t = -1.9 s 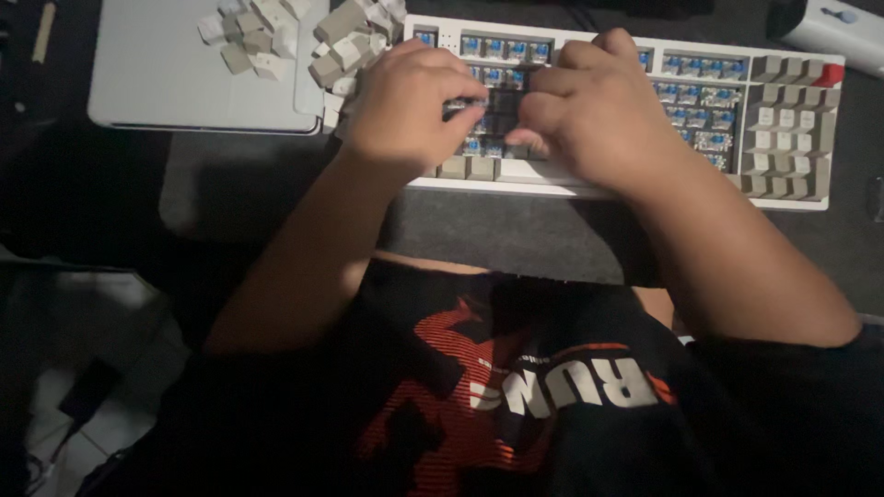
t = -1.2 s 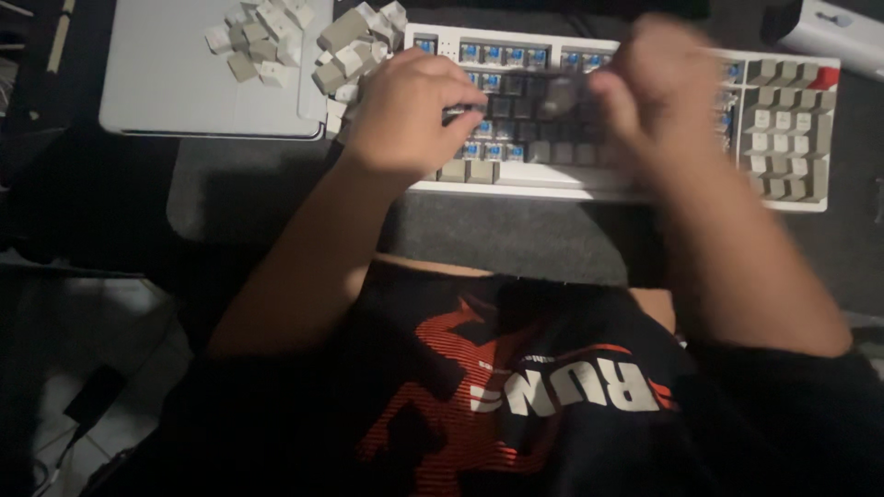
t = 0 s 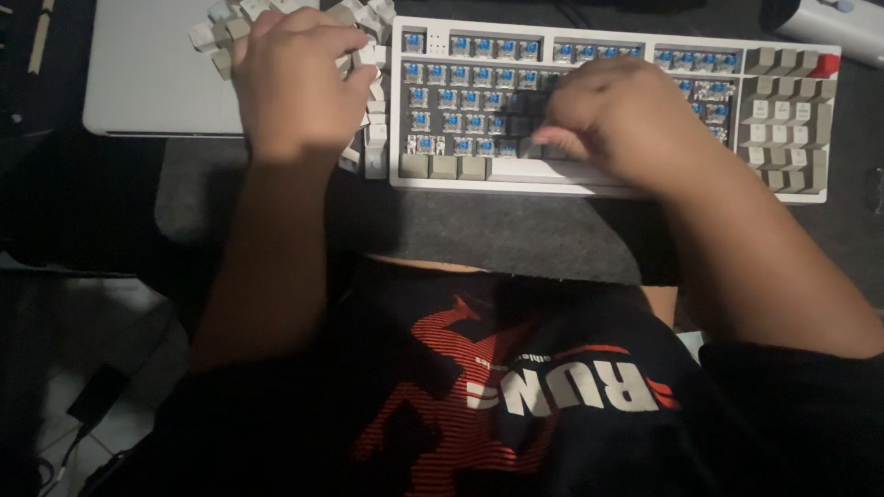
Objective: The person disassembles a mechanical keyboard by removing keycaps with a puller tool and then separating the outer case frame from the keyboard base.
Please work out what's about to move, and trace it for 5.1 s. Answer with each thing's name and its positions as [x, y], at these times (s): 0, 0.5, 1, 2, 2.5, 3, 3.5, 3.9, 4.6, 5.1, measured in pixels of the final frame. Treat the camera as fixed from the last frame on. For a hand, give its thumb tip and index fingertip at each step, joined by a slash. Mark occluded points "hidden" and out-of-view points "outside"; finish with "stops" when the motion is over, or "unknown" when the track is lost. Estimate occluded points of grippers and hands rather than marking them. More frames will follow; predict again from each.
light blue ring keycap puller: hidden hidden [610, 77] [570, 129] [581, 116] [590, 105] [554, 89] [613, 106] [628, 95] [639, 87]
white keycap: hidden hidden [580, 101] [387, 60] hidden hidden hidden hidden hidden hidden
white keycap: [550, 153] [550, 153] [550, 153] [550, 153] [562, 140] [573, 128] [525, 115] [408, 66] hidden hidden
white keycap: [574, 152] [574, 152] [574, 152] [574, 152] [574, 152] [574, 152] [574, 152] [574, 152] [596, 127] [612, 110]
left hand: [362, 67]/[355, 41] [375, 74]/[372, 42] [475, 155]/[467, 120] [402, 79]/[389, 39] [350, 62]/[343, 23] [351, 57]/[337, 21] [543, 137]/[550, 88] [418, 89]/[409, 54] [372, 43]/outside [493, 110]/[486, 62]
right hand: [537, 146]/[571, 127] [515, 152]/[548, 137] [619, 71]/[624, 96] [566, 136]/[596, 127] [539, 160]/[578, 141] [590, 92]/[618, 104] [548, 100]/[580, 110] [618, 105]/[655, 115] [558, 156]/[594, 141] [640, 79]/[650, 100]

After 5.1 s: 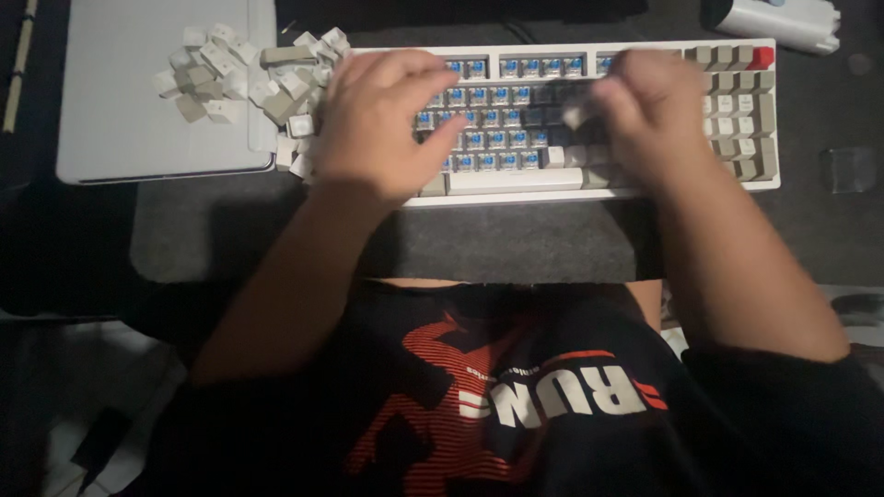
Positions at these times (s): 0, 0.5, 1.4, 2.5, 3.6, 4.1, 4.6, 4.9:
light blue ring keycap puller: [597, 91] [553, 96] hidden [590, 121] hidden [595, 128] [594, 88] [647, 46]
white keycap: [573, 115] [511, 122] hidden hidden hidden hidden hidden hidden
white keycap: [555, 156] [555, 156] [555, 156] [572, 140] hidden hidden hidden hidden
white keycap: [577, 156] [577, 156] [577, 156] [577, 156] [577, 156] [577, 156] [552, 124] [478, 117]
left hand: [457, 123]/[446, 78] [525, 142]/[524, 105] [292, 74]/[275, 41] [443, 110]/[435, 71] [295, 80]/[288, 45] [341, 66]/[329, 29] [540, 129]/[539, 72] [473, 140]/[470, 77]
right hand: [597, 84]/[610, 103] [534, 99]/[560, 108] [561, 148]/[591, 141] [586, 107]/[607, 115] [571, 153]/[602, 138] [578, 139]/[619, 141] [574, 96]/[604, 102] [626, 51]/[677, 70]

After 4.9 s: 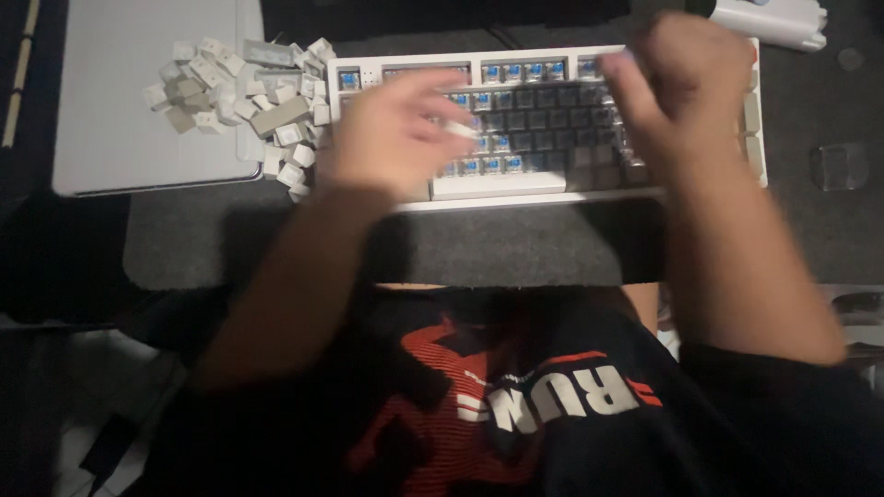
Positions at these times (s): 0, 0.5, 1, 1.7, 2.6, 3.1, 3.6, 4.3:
light blue ring keycap puller: [619, 58] [578, 144] [576, 141] [649, 71] hidden hidden hidden [605, 82]
white keycap: [604, 156] [604, 156] [604, 156] [604, 156] hidden hidden hidden [569, 116]
left hand: [457, 152]/[452, 91] [262, 87]/[237, 49] [385, 97]/[372, 59] [555, 164]/[564, 127] [481, 151]/[482, 116] [479, 149]/[477, 116] [477, 156]/[475, 125] [498, 142]/[494, 95]
right hand: [600, 63]/[649, 81] [577, 151]/[599, 139] [574, 145]/[610, 138] [649, 69]/[655, 86] [584, 171]/[616, 152] [617, 178]/[624, 147] [634, 166]/[618, 141] [599, 102]/[597, 90]

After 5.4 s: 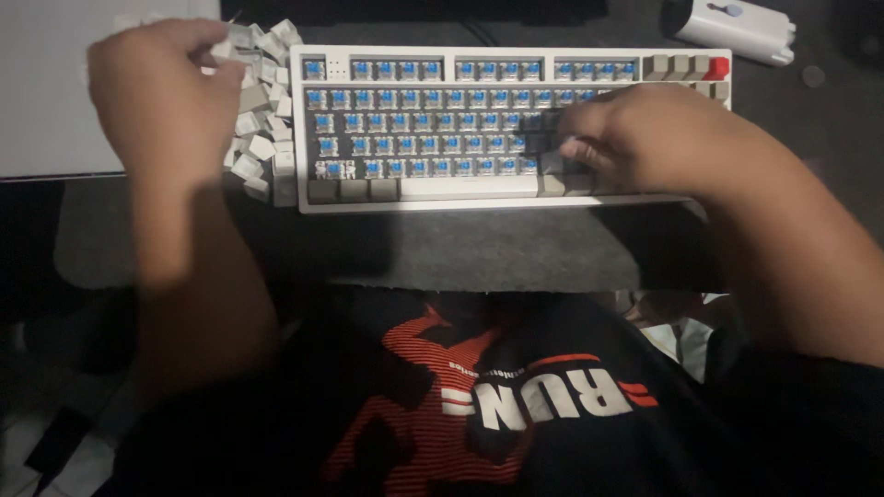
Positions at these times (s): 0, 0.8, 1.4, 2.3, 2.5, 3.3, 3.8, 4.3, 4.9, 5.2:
light blue ring keycap puller: [569, 144] [523, 111] [479, 80] [380, 178] [361, 177] [352, 183] [347, 186] [351, 149] [358, 83] [336, 148]
white keycap: [551, 162] [494, 125] [448, 95] hidden hidden hidden hidden hidden hidden hidden
left hand: [227, 59]/[211, 22] [338, 79]/[326, 47] [471, 114]/[470, 71] [276, 113]/[275, 92] [269, 110]/[274, 90] [281, 109]/[277, 90] [309, 152]/[296, 156] [312, 145]/[308, 157] [314, 165]/[305, 165] [313, 158]/[313, 145]
right hand: [567, 152]/[572, 142] [564, 157]/[569, 139] [474, 98]/[494, 94] [377, 181]/[374, 178] [377, 170]/[353, 171] [390, 146]/[394, 146] [364, 160]/[344, 163] [340, 174]/[348, 176] [355, 130]/[356, 127] [347, 162]/[380, 158]

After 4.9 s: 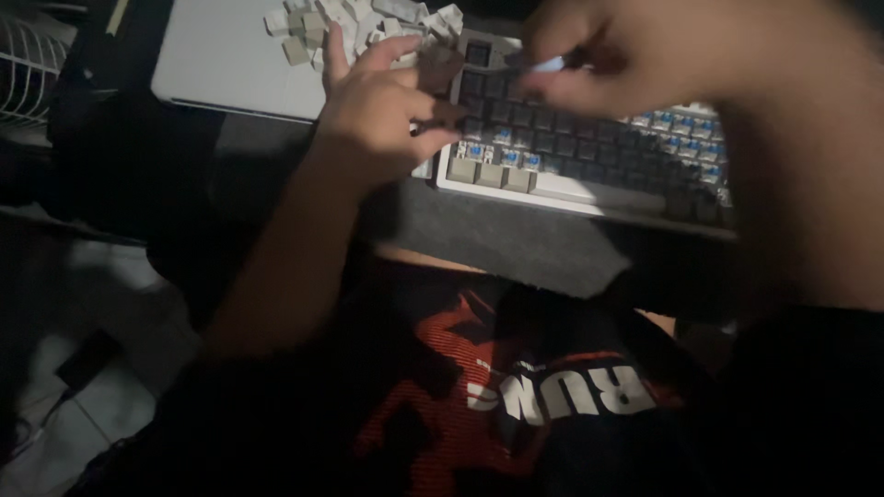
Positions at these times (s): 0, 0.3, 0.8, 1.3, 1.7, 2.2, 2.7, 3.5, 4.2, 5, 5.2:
light blue ring keycap puller: [544, 65] [486, 126] hidden hidden hidden hidden [488, 173] [557, 114] [541, 154] [528, 171] [525, 176]
gray keycap: [463, 170] [463, 170] [463, 170] hidden hidden hidden hidden [515, 125] hidden hidden hidden
left hand: [452, 139]/[442, 139] [455, 133]/[456, 120] [459, 123]/[456, 122] [455, 124]/[457, 124] [454, 124]/[456, 127] [449, 121]/[470, 117] [456, 134]/[473, 119] [473, 144]/[473, 128] [419, 93]/[436, 86] [417, 84]/[443, 82] [423, 92]/[461, 81]
right hand: [530, 107]/[523, 107] [496, 140]/[521, 144] [480, 121]/[491, 136] [511, 151]/[515, 138] [501, 165]/[537, 157] [502, 182]/[519, 177] [483, 187]/[490, 140] [541, 137]/[574, 77] [522, 179]/[532, 150] [529, 191]/[524, 182] [517, 178]/[518, 182]

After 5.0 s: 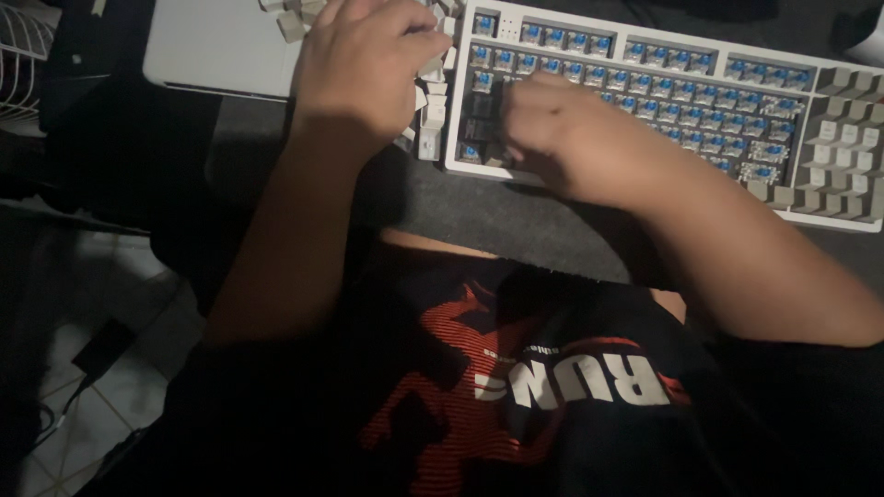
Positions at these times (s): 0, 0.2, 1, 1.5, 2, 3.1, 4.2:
light blue ring keycap puller: [527, 140] [524, 145] [519, 143] [518, 150] [517, 158] [512, 154] [621, 54]
gray keycap: [499, 156] [499, 156] hidden hidden hidden hidden [565, 75]
left hand: [403, 47]/[432, 43] [410, 56]/[451, 41] [519, 163]/[544, 51] [505, 169]/[535, 75] [467, 163]/[480, 103] [495, 176]/[486, 147] [475, 151]/[496, 125]
right hand: [529, 161]/[523, 152] [516, 148]/[517, 152] [498, 136]/[518, 129] [502, 142]/[506, 130] [531, 152]/[530, 134] [506, 190]/[501, 144] [589, 80]/[621, 34]

